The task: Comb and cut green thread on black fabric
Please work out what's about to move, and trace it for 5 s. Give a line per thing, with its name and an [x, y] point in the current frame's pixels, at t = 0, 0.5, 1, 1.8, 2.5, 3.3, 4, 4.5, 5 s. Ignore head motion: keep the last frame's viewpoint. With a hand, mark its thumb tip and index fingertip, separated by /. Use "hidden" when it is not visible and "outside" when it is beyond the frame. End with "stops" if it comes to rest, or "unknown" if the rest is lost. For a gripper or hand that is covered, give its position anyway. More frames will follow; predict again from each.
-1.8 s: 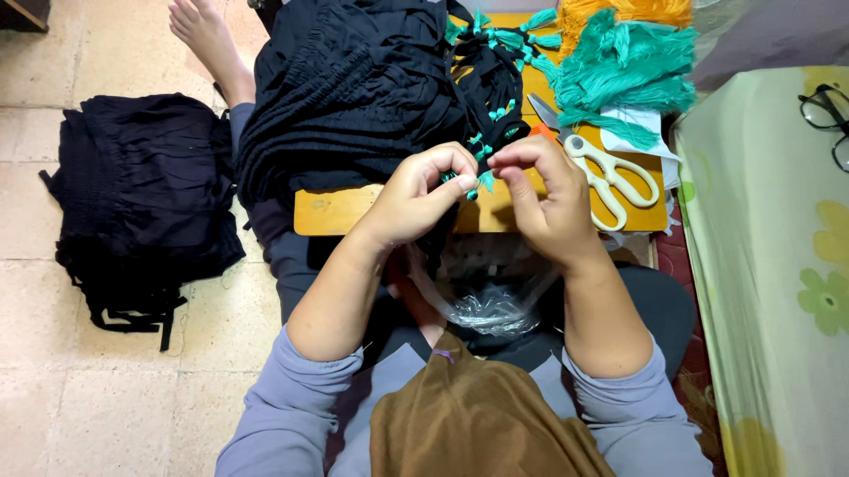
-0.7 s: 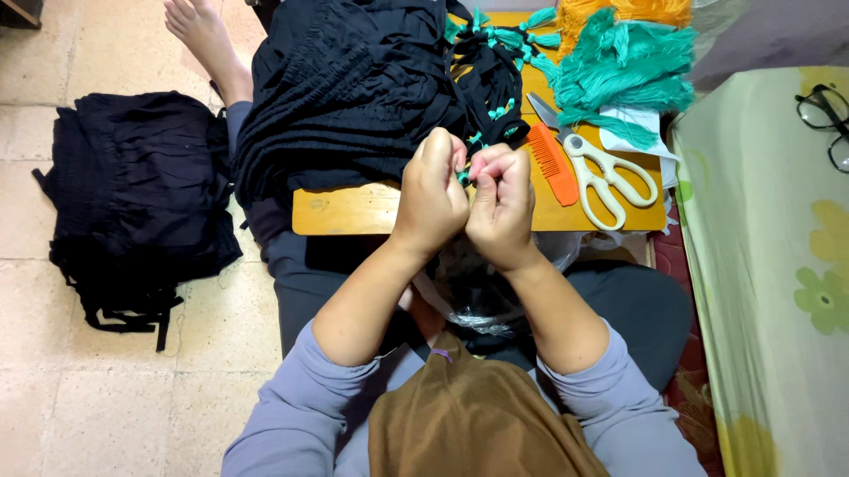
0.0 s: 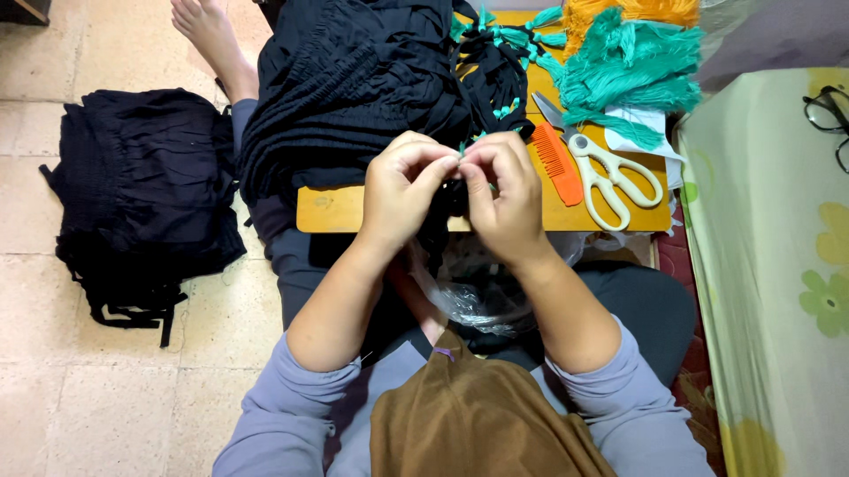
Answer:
teal tassel on black drawstring: [460, 155] [447, 168] [446, 175] [461, 170] [455, 130] [451, 146] [450, 175] [472, 178] [486, 170]
left hand: [453, 159]/[457, 154] [443, 162]/[448, 159] [443, 163]/[441, 166] [449, 159]/[450, 170] [447, 137]/[450, 141] [443, 153]/[449, 152] [438, 155]/[460, 165] [470, 190]/[473, 183] [457, 182]/[459, 174]
right hand: [469, 161]/[469, 164] [449, 159]/[451, 155] [445, 166]/[454, 168] [463, 161]/[465, 165] [510, 129]/[501, 122] [532, 155]/[531, 148] [453, 199]/[460, 159] [476, 172]/[471, 165] [504, 151]/[491, 162]

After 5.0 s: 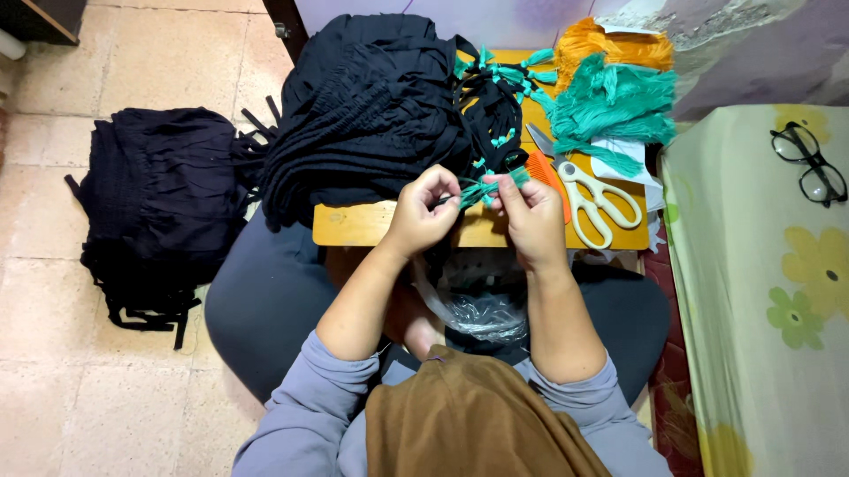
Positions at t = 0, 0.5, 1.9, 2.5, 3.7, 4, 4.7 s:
teal tassel on black drawstring: [484, 189] [505, 180] [503, 185] [498, 192] [475, 176] [485, 183] [485, 180]
left hand: [459, 200]/[460, 192] [486, 184]/[486, 174] [472, 200]/[474, 193] [484, 201]/[489, 182] [473, 183]/[474, 186] [478, 192]/[482, 179] [465, 179]/[468, 178]
right hand: [501, 173]/[489, 182] [495, 186]/[511, 144] [509, 188]/[495, 190] [501, 198]/[503, 212] [470, 188]/[471, 177] [492, 186]/[489, 184] [495, 184]/[495, 167]

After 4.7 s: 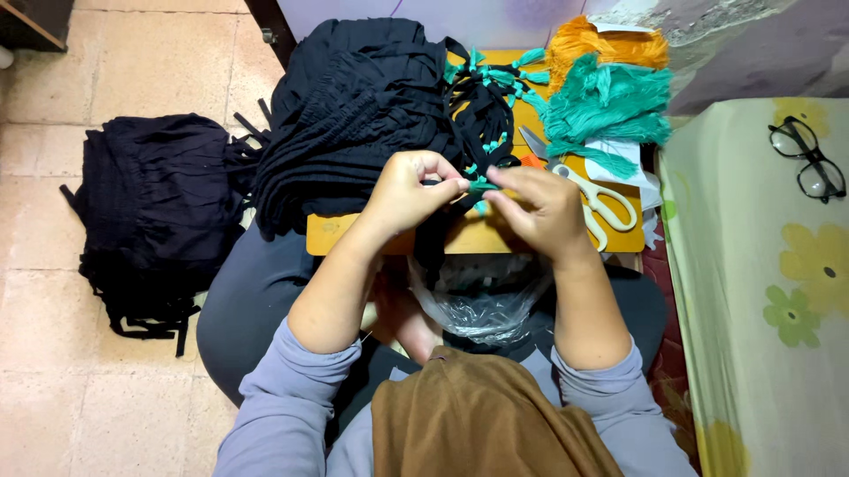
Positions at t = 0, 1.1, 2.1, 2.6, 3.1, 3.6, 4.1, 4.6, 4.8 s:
orange plastic comb: [535, 167] [535, 167] [535, 181] [491, 178] [479, 183] [479, 207] [492, 202] [503, 186] [508, 178]
teal tassel on black drawstring: [479, 187] [490, 176] [462, 192] [466, 195] [465, 186] [462, 187] [463, 179] [472, 196] [479, 178]
left hand: [459, 185]/[462, 184] [456, 163]/[458, 171] [461, 160]/[480, 169] [463, 162]/[486, 166] [460, 159]/[480, 164] [464, 157]/[484, 168] [463, 161]/[483, 164] [480, 190]/[491, 199] [476, 180]/[494, 200]
right hand: [490, 191]/[488, 174] [493, 176]/[489, 170] [527, 196]/[549, 176] [515, 177]/[502, 174] [501, 175]/[490, 170] [507, 198]/[495, 196] [510, 202]/[509, 199] [476, 188]/[466, 168] [480, 181]/[490, 165]

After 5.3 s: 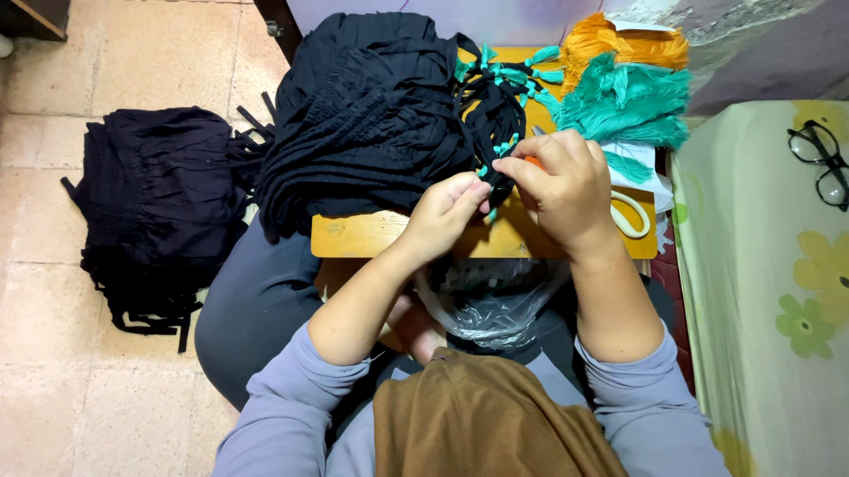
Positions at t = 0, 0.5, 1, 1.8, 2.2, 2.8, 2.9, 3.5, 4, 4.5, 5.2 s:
teal tassel on black drawstring: [482, 178] [490, 195] [485, 190] [474, 177] [480, 200] [497, 199] [498, 200] [464, 179] [462, 177] [492, 201] [465, 182]
left hand: [486, 184]/[492, 207] [488, 192]/[487, 213] [487, 189]/[493, 197] [470, 176]/[480, 183] [497, 203]/[501, 210] [491, 215]/[499, 210] [494, 213]/[497, 205] [463, 176]/[469, 180] [462, 174]/[467, 181] [480, 208]/[484, 206] [468, 178]/[474, 183]
right hand: [511, 163]/[508, 168] [494, 190]/[492, 184] [513, 184]/[508, 161] [526, 186]/[526, 191] [496, 187]/[502, 193] [498, 194]/[496, 203] [495, 196]/[494, 205] [468, 199]/[485, 181] [476, 194]/[472, 188] [492, 202]/[484, 201] [473, 198]/[485, 184]

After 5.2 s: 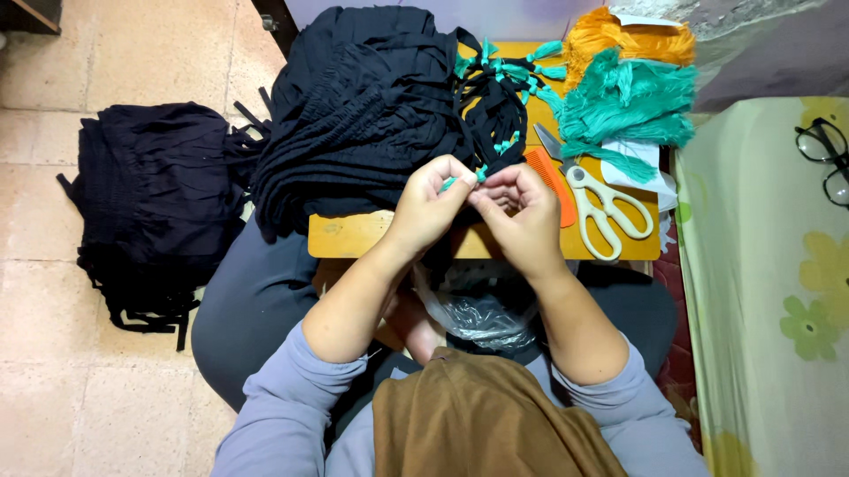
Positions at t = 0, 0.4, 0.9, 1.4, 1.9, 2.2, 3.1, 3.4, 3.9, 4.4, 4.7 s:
teal tassel on black drawstring: [466, 179] [466, 178] [465, 181] [481, 171] [480, 175] [475, 178] [458, 185] [464, 187] [463, 191] [476, 200] [467, 195]
left hand: [469, 175]/[474, 180] [467, 177]/[472, 184] [472, 181]/[474, 189] [481, 182]/[469, 168] [474, 181]/[474, 179] [465, 171]/[465, 180] [481, 187]/[488, 184] [483, 188]/[488, 186] [477, 188]/[481, 189] [477, 197]/[477, 201] [477, 191]/[484, 192]
right hand: [474, 196]/[486, 181] [484, 190]/[476, 191] [488, 174]/[485, 179] [500, 163]/[495, 165] [494, 172]/[488, 176] [488, 176]/[484, 180] [505, 168]/[500, 160] [487, 183]/[482, 178] [484, 191]/[488, 193] [483, 197]/[489, 200] [489, 189]/[487, 193]

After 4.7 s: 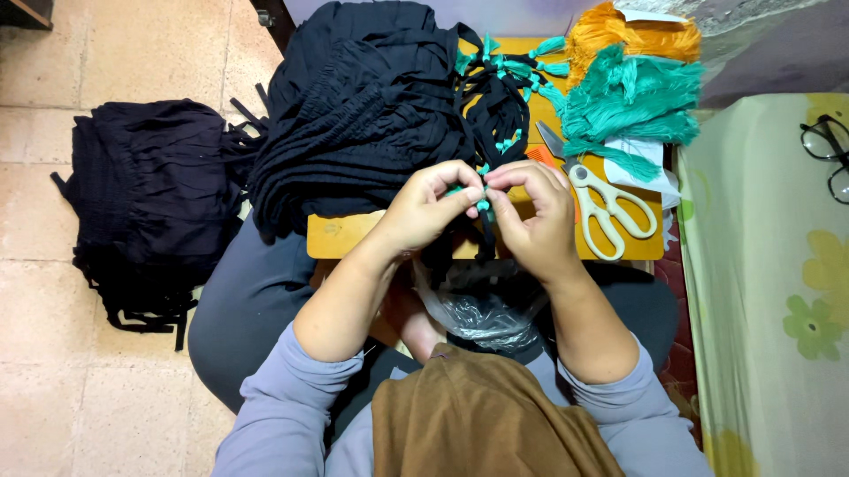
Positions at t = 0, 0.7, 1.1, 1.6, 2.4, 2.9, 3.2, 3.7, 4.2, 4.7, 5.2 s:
teal tassel on black drawstring: [470, 193] [470, 196] [486, 183] [478, 194] [482, 195] [482, 201] [480, 198] [482, 169] [493, 178] [506, 187] [475, 148]
teal tassel on black drawstring: [491, 215] [491, 215] [491, 215] [491, 215] [491, 215] [491, 215] [491, 215] [491, 215] [491, 215] [491, 215] [491, 187]
left hand: [479, 190]/[487, 190] [485, 198]/[489, 200] [472, 179]/[465, 192] [470, 180]/[473, 183] [481, 189]/[487, 189] [482, 187]/[482, 192] [480, 187]/[484, 187] [467, 173]/[472, 180] [472, 184]/[470, 163] [485, 199]/[480, 175] [457, 168]/[461, 152]
right hand: [492, 188]/[490, 191] [494, 193]/[492, 193] [512, 179]/[512, 190] [492, 189]/[494, 195] [491, 185]/[492, 185] [493, 195]/[497, 197] [493, 188]/[489, 189] [501, 186]/[507, 189] [551, 160]/[545, 166] [506, 172]/[495, 178] [504, 182]/[498, 174]

